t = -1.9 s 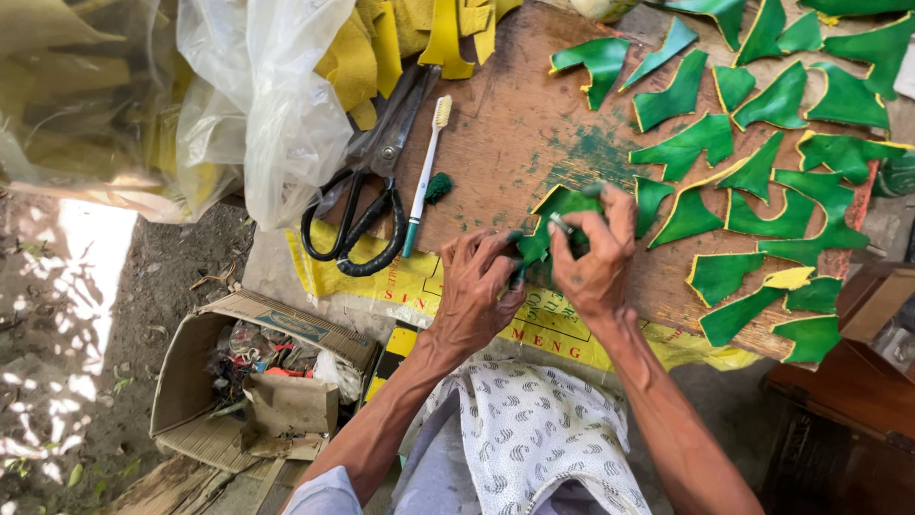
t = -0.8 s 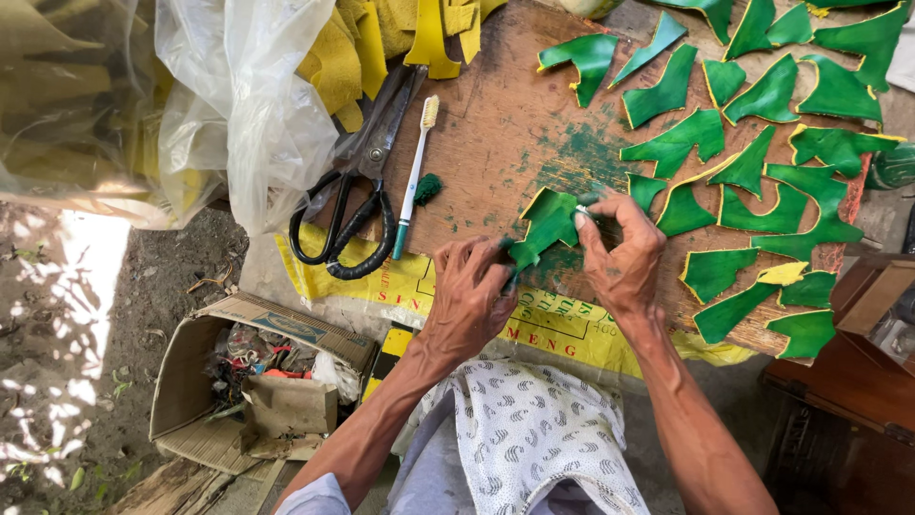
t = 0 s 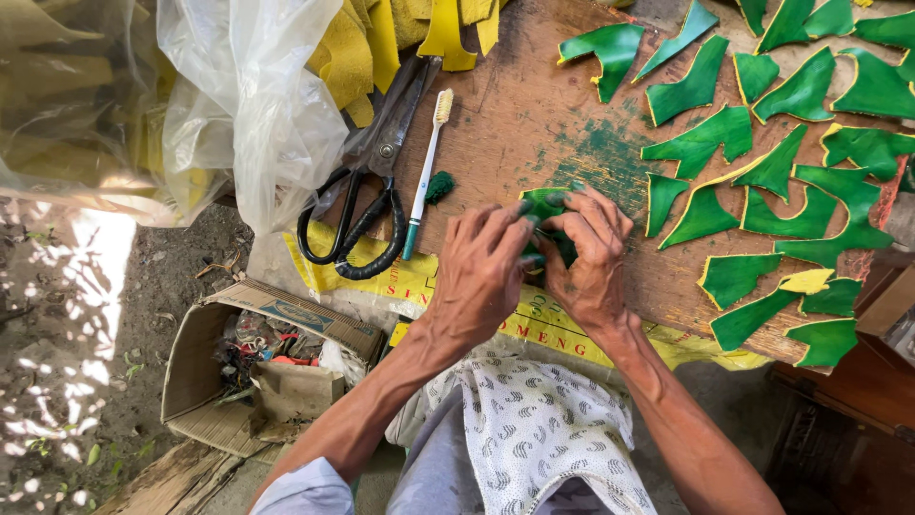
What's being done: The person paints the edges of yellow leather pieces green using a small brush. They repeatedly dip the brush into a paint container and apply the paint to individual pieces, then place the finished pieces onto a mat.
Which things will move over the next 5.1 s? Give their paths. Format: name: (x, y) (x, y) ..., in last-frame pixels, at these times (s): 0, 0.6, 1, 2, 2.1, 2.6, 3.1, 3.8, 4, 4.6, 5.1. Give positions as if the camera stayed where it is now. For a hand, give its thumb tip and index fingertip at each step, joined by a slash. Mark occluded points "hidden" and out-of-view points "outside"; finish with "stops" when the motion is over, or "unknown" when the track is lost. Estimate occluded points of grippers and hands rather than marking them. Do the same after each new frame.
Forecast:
small paint-stained dauber: (550, 235) (539, 230) (600, 169) (560, 174) (582, 164) (556, 196) (541, 191) (575, 157) (529, 203) (592, 190) (518, 242)
jagged green leather piece: (540, 212) (528, 223) (533, 219) (527, 221) (533, 220) (527, 221) (519, 220) (528, 216) (516, 222) (536, 218) (527, 219)
left hand: (520, 260)/(529, 218) (491, 267)/(504, 201) (498, 272)/(498, 197) (496, 271)/(500, 191) (494, 271)/(501, 192) (496, 271)/(499, 187) (496, 270)/(498, 188) (493, 269)/(496, 192) (496, 268)/(498, 191) (525, 289)/(490, 230) (513, 287)/(493, 234)
right hand: (540, 238)/(548, 222) (532, 238)/(544, 223) (592, 174)/(610, 170) (552, 183)/(566, 177) (571, 165)/(589, 159) (549, 205)/(563, 197) (537, 198)/(552, 190) (555, 178)/(570, 171) (532, 220)/(543, 209) (592, 201)/(609, 190) (520, 250)/(527, 237)

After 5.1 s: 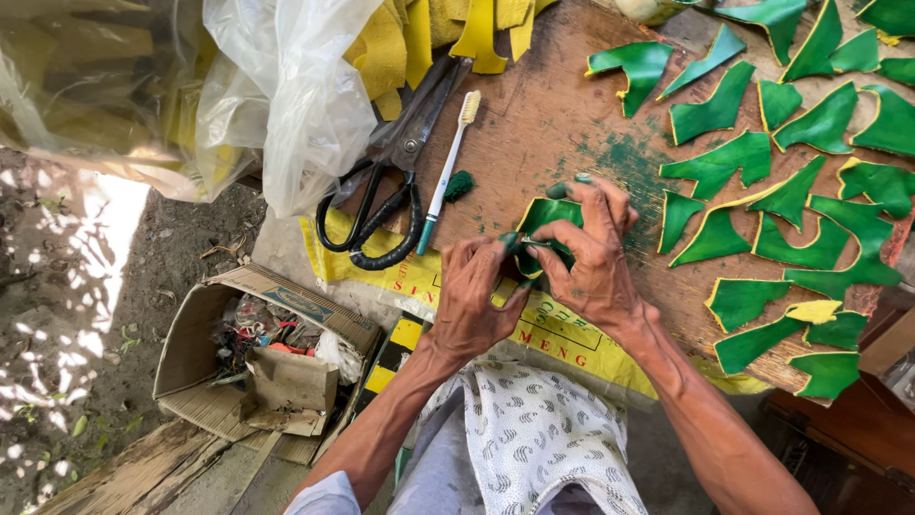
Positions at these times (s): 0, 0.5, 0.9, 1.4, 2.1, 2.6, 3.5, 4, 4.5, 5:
small paint-stained dauber: (532, 245) (554, 201) (562, 224) (547, 211) (536, 215) (568, 192) (529, 208) (559, 176) (543, 198) (535, 197)
jagged green leather piece: (543, 223) (540, 233) (542, 239) (527, 242) (531, 235) (539, 224) (534, 221) (536, 217) stops
left hand: (523, 290)/(509, 235) (517, 287)/(506, 228) (493, 265)/(503, 188) (484, 266)/(499, 195) (510, 273)/(503, 199) (515, 271)/(507, 212) (510, 274)/(525, 228) (507, 267)/(526, 236) (512, 262)/(525, 241) (511, 258)/(521, 241)
right hand: (533, 253)/(541, 241) (553, 215)/(561, 209) (562, 234)/(567, 216) (542, 221)/(551, 208) (534, 223)/(544, 216) (559, 197)/(576, 191) (528, 215)/(539, 203) (548, 190)/(562, 185) (539, 204)/(551, 201) (536, 209)/(550, 203)

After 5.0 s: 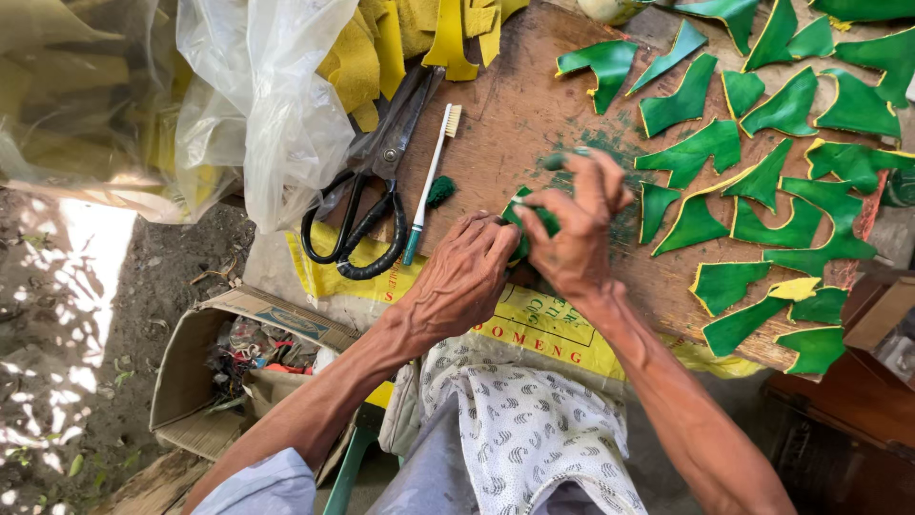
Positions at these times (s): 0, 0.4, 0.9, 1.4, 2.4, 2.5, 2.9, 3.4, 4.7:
small paint-stained dauber: (520, 202) (520, 201) (538, 212) (567, 205) (522, 240) (567, 208) (577, 199) (555, 212) (677, 185)
jagged green leather piece: (522, 217) (514, 230) (522, 221) (533, 233) (529, 221) (531, 227) (533, 229) (528, 221) outside
left hand: (501, 263)/(509, 245) (503, 272)/(509, 246) (505, 276)/(510, 238) (516, 274)/(509, 236) (508, 276)/(505, 231) (507, 277)/(503, 233) (499, 276)/(487, 233) (500, 272)/(488, 230) outside
right hand: (522, 214)/(536, 207) (514, 197)/(535, 193) (544, 213)/(560, 209) (555, 211)/(572, 208) (530, 245)/(545, 246) (553, 215)/(569, 215) (564, 213)/(579, 214) (563, 211)/(577, 209) (679, 193)/(695, 189)

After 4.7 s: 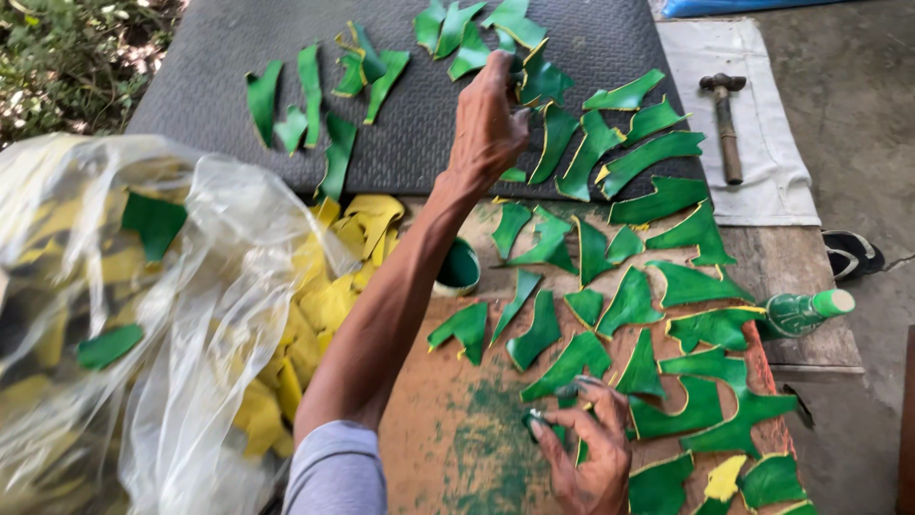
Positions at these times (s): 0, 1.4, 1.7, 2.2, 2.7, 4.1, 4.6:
small paint-stained dauber: (533, 419) (535, 446) (540, 424) (528, 412) (528, 437) (534, 458) (513, 479)
jagged green leather piece: (540, 80) (572, 56) (572, 56) (572, 56) (572, 56) hidden hidden
long green leather piece: (337, 154) (337, 154) (337, 154) (337, 154) (337, 154) outside outside
bunch of green leather pieces: (469, 31) (409, 16) (335, 28) (255, 86) (269, 98) hidden hidden
left hand: (520, 107)/(511, 68) (474, 30)/(492, 7) (373, 70)/(386, 43) (307, 150)/(294, 140) (304, 153)/(300, 153) (398, 484)/(428, 456) outside
right hand: (538, 425)/(549, 417) (556, 449)/(548, 439) (537, 419)/(554, 416) (533, 415)/(542, 403) (530, 437)/(536, 424) (538, 461)/(540, 451) (516, 488)/(521, 471)

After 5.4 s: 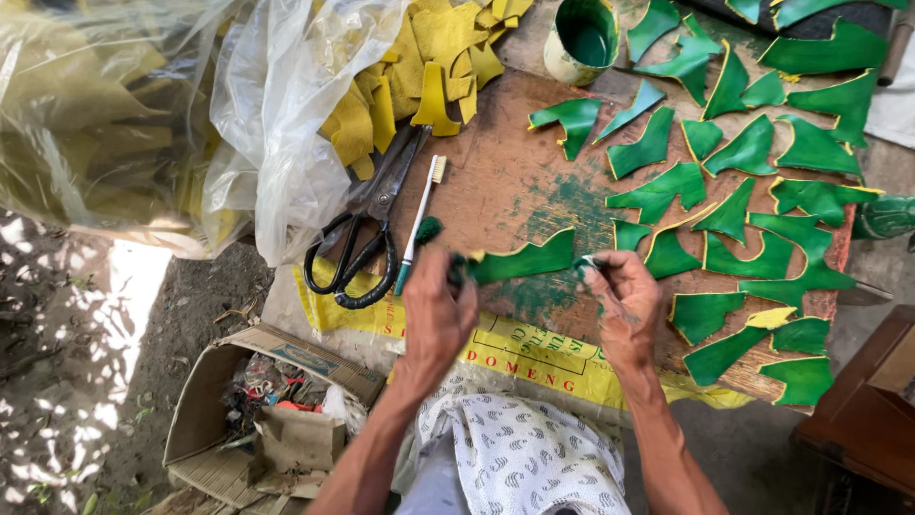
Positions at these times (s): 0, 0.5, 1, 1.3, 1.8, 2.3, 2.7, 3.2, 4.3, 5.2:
small paint-stained dauber: (585, 265) (560, 239) (564, 238) (570, 246) (665, 153) (606, 43) (603, 46) (641, 10) (544, 259) (533, 254)
long green leather piece: (523, 259) (536, 245) (538, 248) (535, 238) (535, 222) (539, 217) (540, 217) (538, 221) (526, 230) (528, 226)
left hand: (460, 273)/(457, 264) (504, 321)/(510, 303) (500, 319)/(503, 288) (513, 311)/(501, 281) (516, 305)/(497, 265) (520, 306)/(501, 267) (523, 308)/(504, 268) (525, 307)/(497, 263) (523, 307)/(488, 254) (521, 311)/(488, 255)
right hand: (586, 272)/(591, 260) (566, 247)/(571, 237) (567, 248)/(574, 238) (574, 255)/(581, 244) (673, 159)/(680, 144) (613, 56)/(617, 44) (613, 58)/(610, 45) (637, 18)/(651, 10) (541, 274)/(551, 269) (533, 261)/(541, 256)

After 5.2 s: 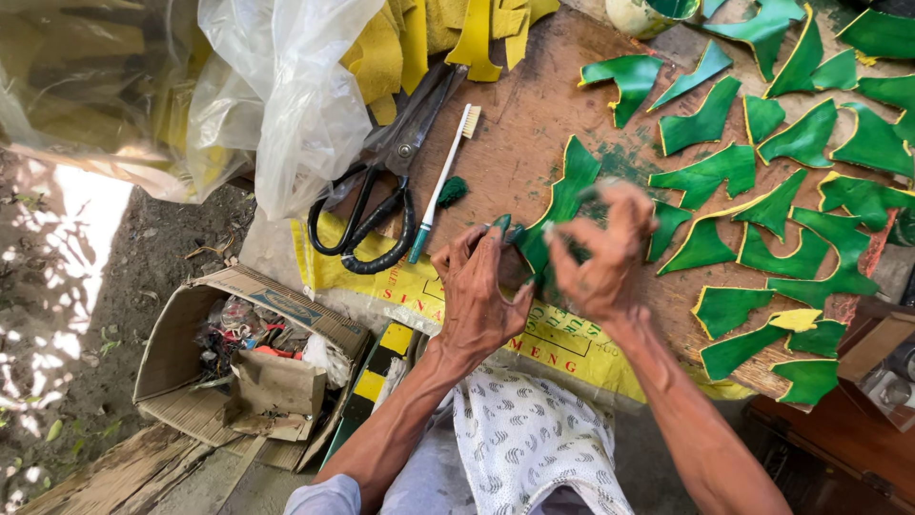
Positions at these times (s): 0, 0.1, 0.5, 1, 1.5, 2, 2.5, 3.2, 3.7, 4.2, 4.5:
small paint-stained dauber: (550, 229) (549, 235) (550, 215) (549, 206) (596, 202) (586, 235) (588, 236) (547, 251) (534, 250) (587, 185) (578, 180)
long green leather piece: (563, 200) (564, 204) (564, 194) (565, 190) (561, 204) (563, 198) (565, 202) (547, 222) (546, 220) (543, 226) (536, 227)
left hand: (527, 289)/(503, 225) (529, 287)/(502, 224) (530, 286)/(490, 220) (529, 284)/(480, 221) (526, 284)/(492, 223) (550, 286)/(509, 212) (554, 268)/(522, 210) (522, 287)/(510, 237) (521, 283)/(500, 225) (519, 284)/(495, 228) (518, 285)/(494, 232)
right hand: (549, 237)/(560, 232) (542, 248)/(555, 243) (543, 230)/(555, 226) (542, 223)/(554, 223) (587, 220)/(602, 217) (587, 242)/(600, 232) (589, 244)/(602, 234) (546, 264)/(555, 249) (540, 252)/(552, 250) (583, 189)/(599, 194) (572, 187)/(591, 191)

